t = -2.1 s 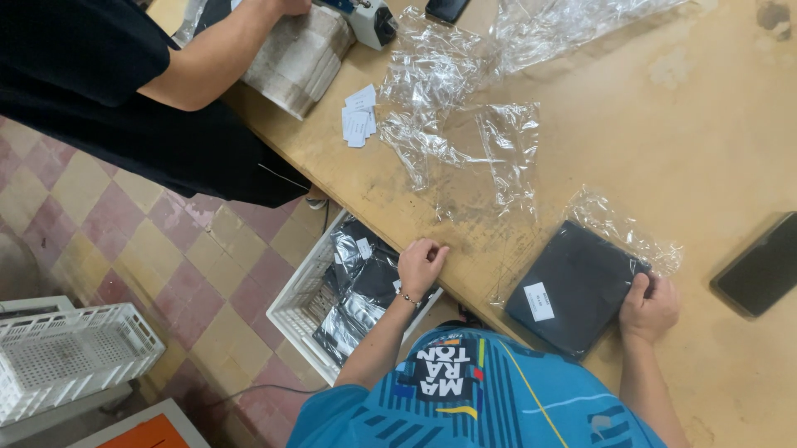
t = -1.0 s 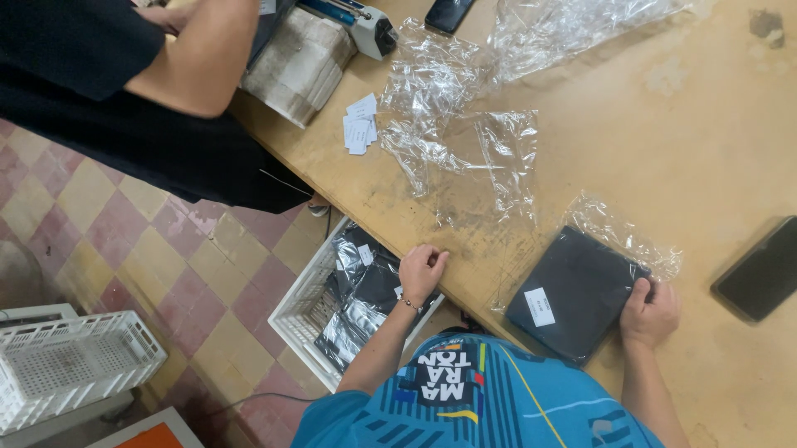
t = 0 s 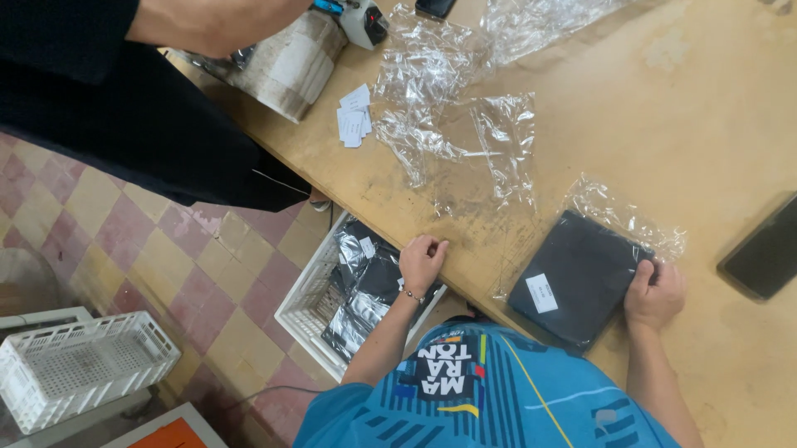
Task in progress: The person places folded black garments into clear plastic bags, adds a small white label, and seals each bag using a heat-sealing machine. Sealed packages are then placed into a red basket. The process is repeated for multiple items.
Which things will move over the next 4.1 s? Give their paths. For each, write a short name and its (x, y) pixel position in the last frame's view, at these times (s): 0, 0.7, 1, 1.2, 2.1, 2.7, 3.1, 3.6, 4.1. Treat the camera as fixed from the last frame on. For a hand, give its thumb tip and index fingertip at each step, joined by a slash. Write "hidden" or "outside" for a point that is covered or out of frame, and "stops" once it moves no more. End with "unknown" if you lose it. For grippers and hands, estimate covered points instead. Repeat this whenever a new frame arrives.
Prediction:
right hand: (649, 259)/(651, 270) (652, 263)/(653, 270) (652, 261)/(652, 255) (654, 259)/(647, 260) (648, 259)/(642, 255) (648, 258)/(645, 253) (648, 259)/(647, 253) (651, 258)/(642, 263) (647, 259)/(642, 255)

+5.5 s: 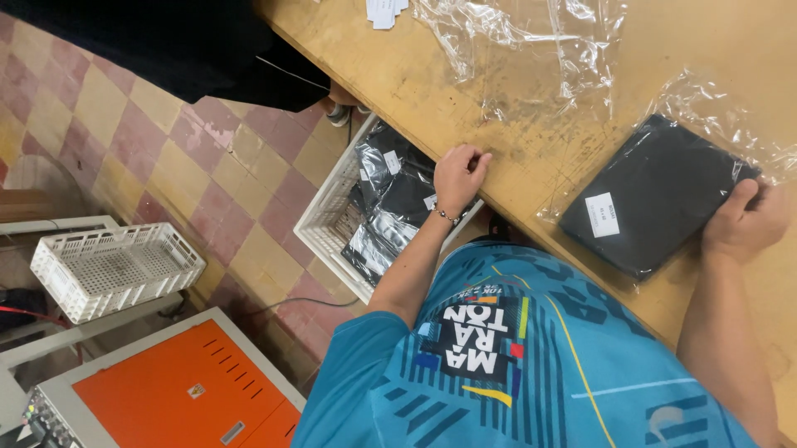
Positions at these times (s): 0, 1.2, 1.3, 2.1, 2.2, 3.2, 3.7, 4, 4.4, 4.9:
black garment in clear bag with white label: (655, 193) (657, 196) (657, 196) (656, 199) (656, 194) (659, 193) (627, 230) (497, 334) (311, 409) outside
left hand: (489, 154)/(479, 166) (490, 155)/(481, 164) (490, 155)/(481, 165) (491, 162)/(485, 170) (493, 163)/(489, 170) (573, 230)/(558, 220) (571, 247)/(551, 218) (459, 330)/(440, 288) (298, 434)/(291, 427) outside
right hand: (756, 179)/(749, 195) (756, 177)/(754, 181) (756, 176)/(751, 184) (755, 179)/(748, 191) (757, 177)/(752, 191) (774, 172)/(771, 181) (692, 239)/(700, 232) (533, 339)/(528, 326) (324, 386)/(323, 389) (193, 414)/(191, 421)

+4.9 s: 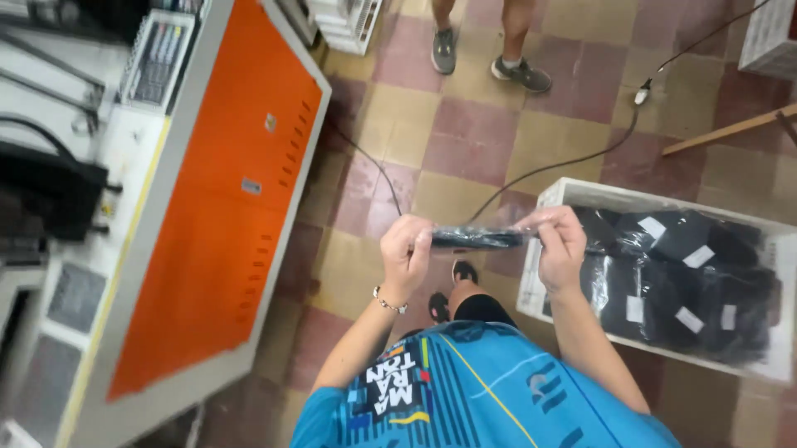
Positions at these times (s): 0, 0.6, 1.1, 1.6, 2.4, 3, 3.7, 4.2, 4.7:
black garment in clear bag with white label: (477, 236) (567, 44) outside outside outside outside outside outside outside
left hand: (426, 230)/(437, 230) (511, 27)/(517, 25) outside outside outside outside outside outside outside
right hand: (538, 221)/(534, 224) (629, 51)/(630, 44) outside outside outside outside outside outside outside

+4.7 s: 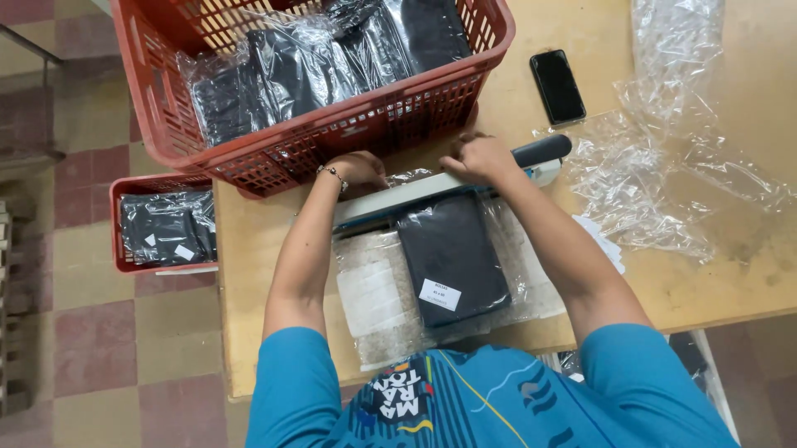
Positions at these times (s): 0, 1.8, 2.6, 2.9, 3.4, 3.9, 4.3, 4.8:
black garment in clear bag with white label: (452, 259) (450, 244) (467, 241) (466, 241) (474, 241) (472, 240) (476, 241) (458, 256)
heat sealer with black-handled lever: (442, 187) (452, 178) (426, 188) (429, 188) (428, 188) (430, 185) (433, 190) (434, 192)
left hand: (389, 186)/(385, 186) (410, 235)/(398, 233) (434, 236)/(419, 241) (432, 239)/(419, 237) (430, 243)/(419, 242) (427, 241)/(417, 240) (433, 245)/(421, 240) (420, 259)/(407, 252)
right hand: (438, 157)/(456, 156) (435, 177)/(439, 150) (429, 179)/(443, 148) (431, 179)/(448, 150) (426, 181)/(444, 151) (421, 175)/(437, 151) (426, 179)/(445, 153) (428, 182)/(446, 155)

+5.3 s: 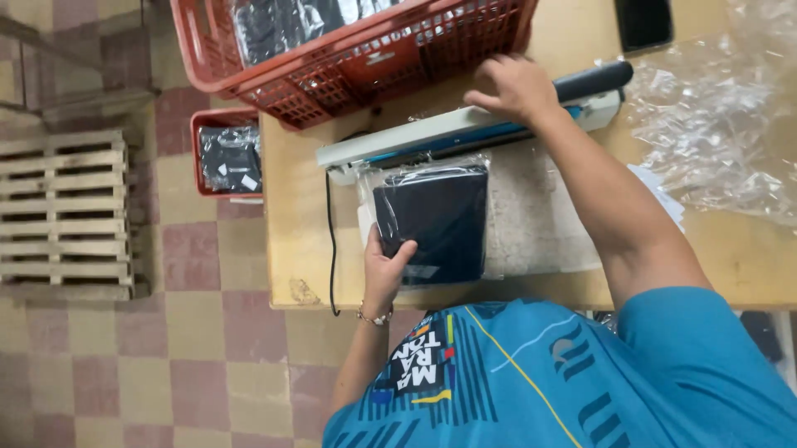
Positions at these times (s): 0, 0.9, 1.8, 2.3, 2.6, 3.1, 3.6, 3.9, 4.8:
black garment in clear bag with white label: (431, 224) (735, 426) (739, 360) stops
black garment in clear bag without label: (305, 21) (305, 21) (305, 21) (305, 21) outside outside outside (413, 206) (476, 264)
heat sealer with black-handled lever: (471, 124) (458, 111) stops
clear plastic offcut strip: (444, 108) (444, 108) (462, 144) (705, 188) outside hidden hidden hidden hidden
left hand: (413, 240)/(395, 220) (510, 271)/(523, 249) (408, 215)/(408, 206) outside (355, 5)/outside outside outside (377, 185)/(359, 140) (399, 238)/(422, 216)
right hand: (465, 97)/(478, 80) (727, 444)/(744, 446) (462, 142)/(465, 149) (688, 196)/(689, 202) outside outside (482, 119)/(484, 60) (447, 146)/(464, 118) (508, 236)/(516, 211)

